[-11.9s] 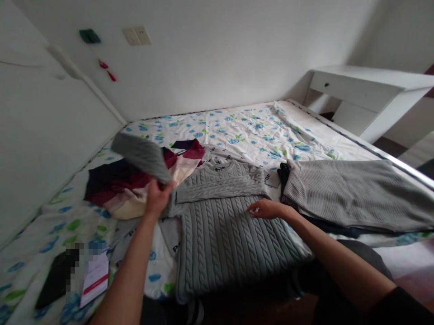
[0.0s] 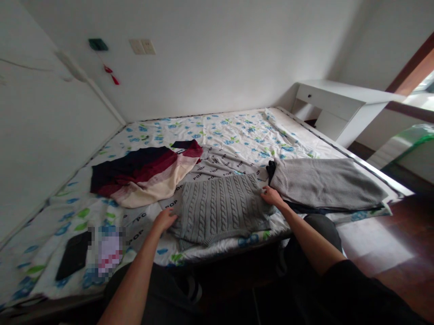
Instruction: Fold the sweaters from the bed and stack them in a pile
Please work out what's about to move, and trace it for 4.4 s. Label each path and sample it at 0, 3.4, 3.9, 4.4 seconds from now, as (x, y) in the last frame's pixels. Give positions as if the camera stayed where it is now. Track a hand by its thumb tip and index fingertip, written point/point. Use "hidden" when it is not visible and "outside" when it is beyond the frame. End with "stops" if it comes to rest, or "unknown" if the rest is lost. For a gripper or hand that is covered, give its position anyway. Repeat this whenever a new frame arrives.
gray cable-knit sweater: (220, 207) hidden (334, 158) (324, 176)

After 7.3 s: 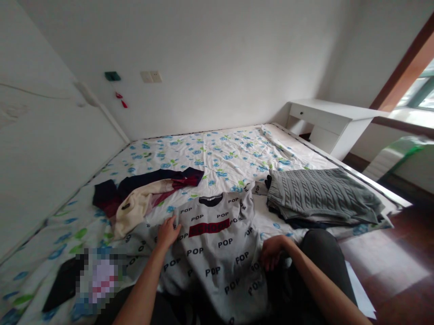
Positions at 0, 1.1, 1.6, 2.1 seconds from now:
gray POP-print sweater: (214, 251) (211, 236) (223, 251) (241, 274)
left hand: (180, 223)/(179, 215) (166, 206)/(164, 207) unknown
right hand: (259, 265)/(261, 261) (262, 176)/(259, 174) unknown

